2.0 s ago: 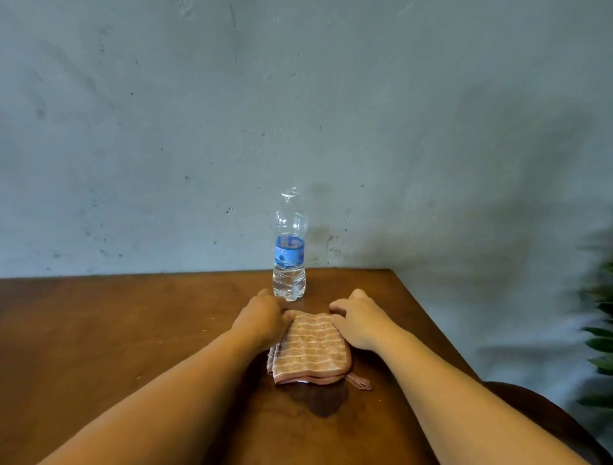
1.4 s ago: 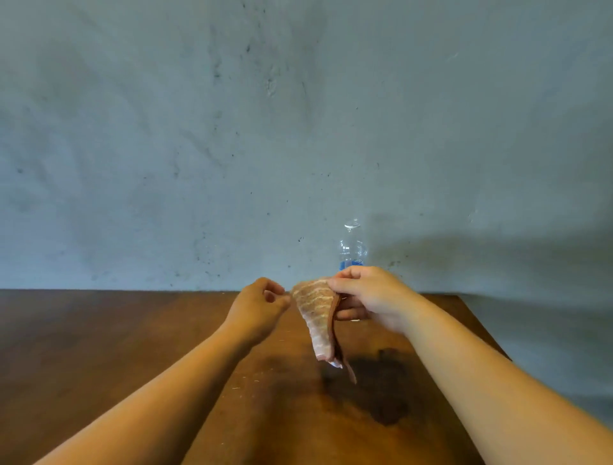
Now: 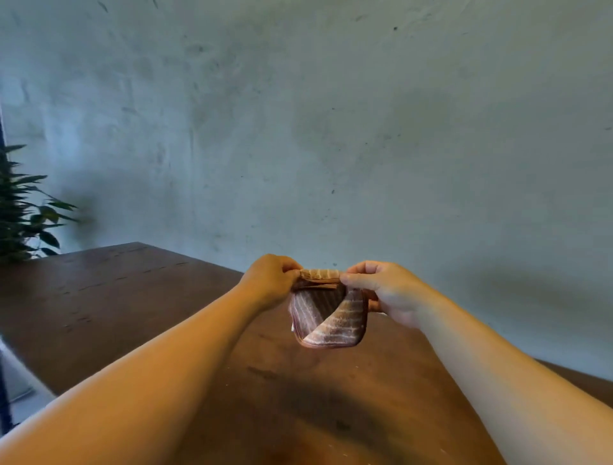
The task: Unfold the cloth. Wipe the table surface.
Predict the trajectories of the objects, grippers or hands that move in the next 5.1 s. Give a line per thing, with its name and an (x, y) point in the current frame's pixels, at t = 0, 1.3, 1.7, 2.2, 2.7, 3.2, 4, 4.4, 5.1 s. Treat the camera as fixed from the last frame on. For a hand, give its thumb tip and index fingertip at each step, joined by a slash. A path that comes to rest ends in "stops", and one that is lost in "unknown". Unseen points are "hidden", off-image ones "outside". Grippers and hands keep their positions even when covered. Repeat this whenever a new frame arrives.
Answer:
brown striped cloth: (328, 310) (93, 251) (79, 241) (80, 230) (100, 223) (120, 213) (121, 249) (138, 256) (160, 264)
left hand: (297, 269)/(303, 273) (95, 207)/(96, 202) (65, 197)/(66, 194) (60, 193)/(65, 192) (85, 195)/(88, 194) (105, 199)/(108, 198) (108, 240)/(116, 240) (115, 246)/(122, 244) (111, 246)/(118, 246)
right hand: (338, 279)/(343, 278) (112, 217)/(121, 221) (76, 209)/(95, 216) (104, 212)/(106, 213) (114, 199)/(116, 204) (133, 206)/(133, 208) (128, 240)/(127, 247) (121, 244)/(137, 242) (143, 247)/(170, 254)

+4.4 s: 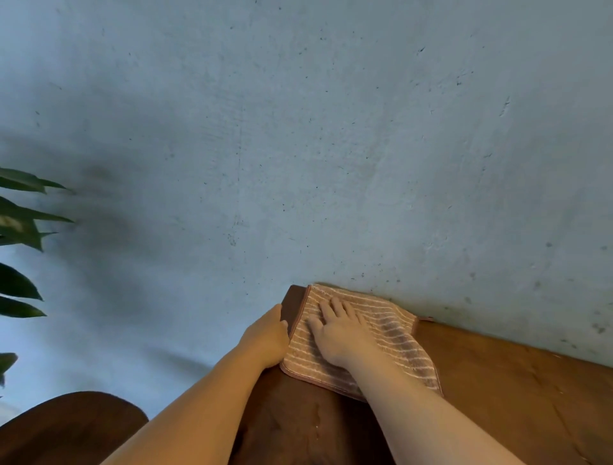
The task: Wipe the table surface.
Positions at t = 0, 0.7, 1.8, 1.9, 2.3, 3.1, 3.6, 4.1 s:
brown striped cloth: (359, 340) (494, 385) (492, 391) (554, 409) (380, 367) (574, 401) outside outside
left hand: (285, 318)/(281, 301) (281, 322)/(273, 309) (273, 321)/(270, 322) (274, 321)/(270, 320) (273, 321)/(272, 324) (270, 325)/(266, 326) (243, 381)/(240, 363) (241, 415)/(230, 386)
right hand: (310, 314)/(323, 296) (435, 342)/(436, 329) (453, 351)/(451, 336) (504, 364)/(512, 351) (328, 330)/(343, 312) (534, 360)/(523, 350) (585, 418)/(566, 390) outside

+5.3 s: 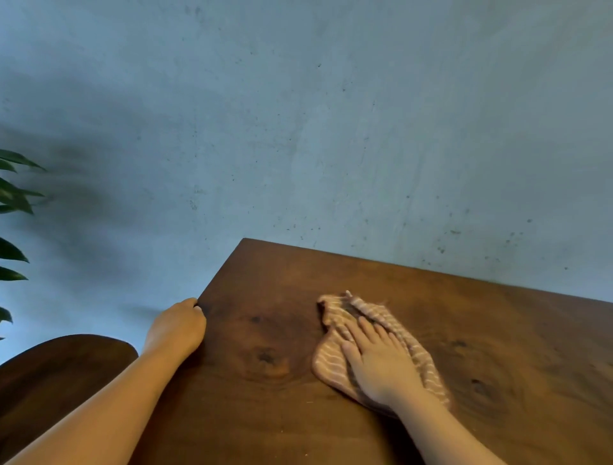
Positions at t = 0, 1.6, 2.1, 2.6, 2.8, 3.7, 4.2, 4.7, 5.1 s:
brown striped cloth: (375, 353) (438, 361) (232, 364) outside outside outside outside outside outside
left hand: (190, 304)/(194, 304) (190, 318)/(199, 309) (170, 296)/(181, 317) (213, 379)/(194, 352) (246, 412)/(220, 370) (243, 409)/(220, 369) (277, 390)/(264, 361) (433, 414)/(402, 379) (496, 408)/(478, 385)
right hand: (345, 339)/(343, 318) (392, 354)/(405, 352) (172, 358)/(199, 323) outside/(264, 416) outside/(405, 417) outside/(453, 426) outside/(324, 417) outside/(574, 453) outside

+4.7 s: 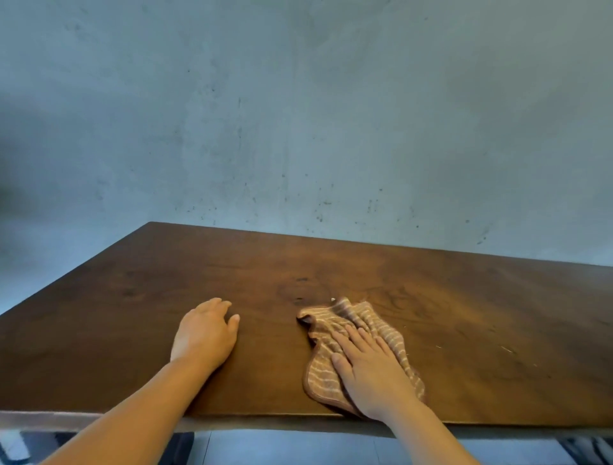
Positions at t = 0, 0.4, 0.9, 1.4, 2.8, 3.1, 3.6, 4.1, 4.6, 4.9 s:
brown striped cloth: (359, 355) (394, 357) (378, 311) (360, 258) (368, 256) (402, 256) (440, 266) (404, 260) (474, 266) (507, 288)
left hand: (238, 310)/(228, 294) (285, 302)/(282, 293) (331, 262)/(332, 252) (333, 261)/(330, 250) (354, 256)/(348, 254) (350, 263)/(333, 254) (351, 262)/(334, 253) (347, 266)/(332, 256) (345, 267)/(330, 258) (349, 270)/(335, 263)
right hand: (338, 353)/(329, 322) (372, 353)/(365, 323) (354, 313)/(348, 331) (343, 255)/(344, 245) (355, 252)/(352, 244) (391, 251)/(384, 245) (422, 258)/(427, 252) (394, 256)/(387, 250) (460, 262)/(456, 258) (491, 285)/(483, 277)

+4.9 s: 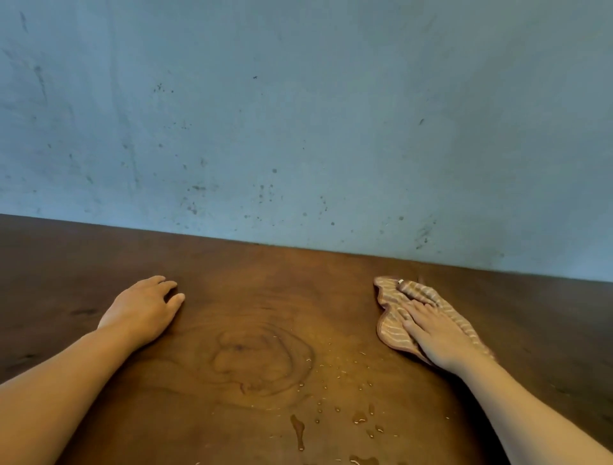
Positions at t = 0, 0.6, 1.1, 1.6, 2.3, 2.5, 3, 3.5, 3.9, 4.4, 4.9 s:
brown striped cloth: (428, 321) (370, 340) (270, 343) (409, 366) (448, 381) (406, 386) (171, 353) outside outside outside outside
left hand: (185, 293)/(176, 278) (127, 327)/(125, 305) (114, 328)/(123, 304) (114, 327)/(122, 303) (108, 335)/(120, 310) (91, 343)/(102, 316) (84, 341)/(102, 318) (70, 353)/(83, 328) (88, 397)/(100, 362) (135, 434)/(136, 384) (108, 421)/(125, 381)
right hand: (403, 317)/(401, 301) (330, 321)/(342, 304) (241, 335)/(248, 312) (366, 333)/(385, 322) (410, 369)/(421, 350) (358, 362)/(372, 336) (104, 349)/(144, 304) outside/(77, 392) outside/(114, 448) (349, 453)/(369, 409) outside

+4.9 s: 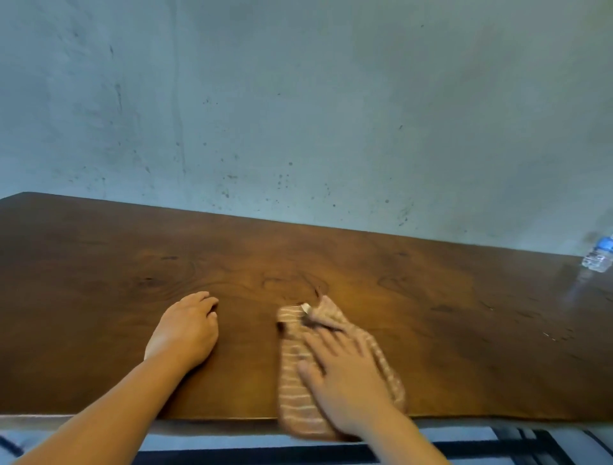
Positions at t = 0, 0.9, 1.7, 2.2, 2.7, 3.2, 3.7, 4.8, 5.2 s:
brown striped cloth: (335, 369) (315, 360) (500, 364) (457, 314) (423, 259) (429, 250) (532, 262) (550, 270) (445, 257)
left hand: (215, 304)/(216, 289) (241, 301)/(235, 291) (392, 307)/(378, 294) (400, 268)/(389, 259) (398, 257)/(388, 247) (430, 252)/(412, 242) (432, 254)/(415, 245) (429, 255)/(411, 248) (425, 257)/(408, 248)
right hand: (299, 353)/(304, 326) (285, 350)/(279, 323) (475, 365)/(451, 370) (440, 313)/(427, 327) (408, 252)/(404, 243) (424, 246)/(415, 239) (521, 257)/(519, 255) (531, 259)/(533, 260) (433, 253)/(427, 244)

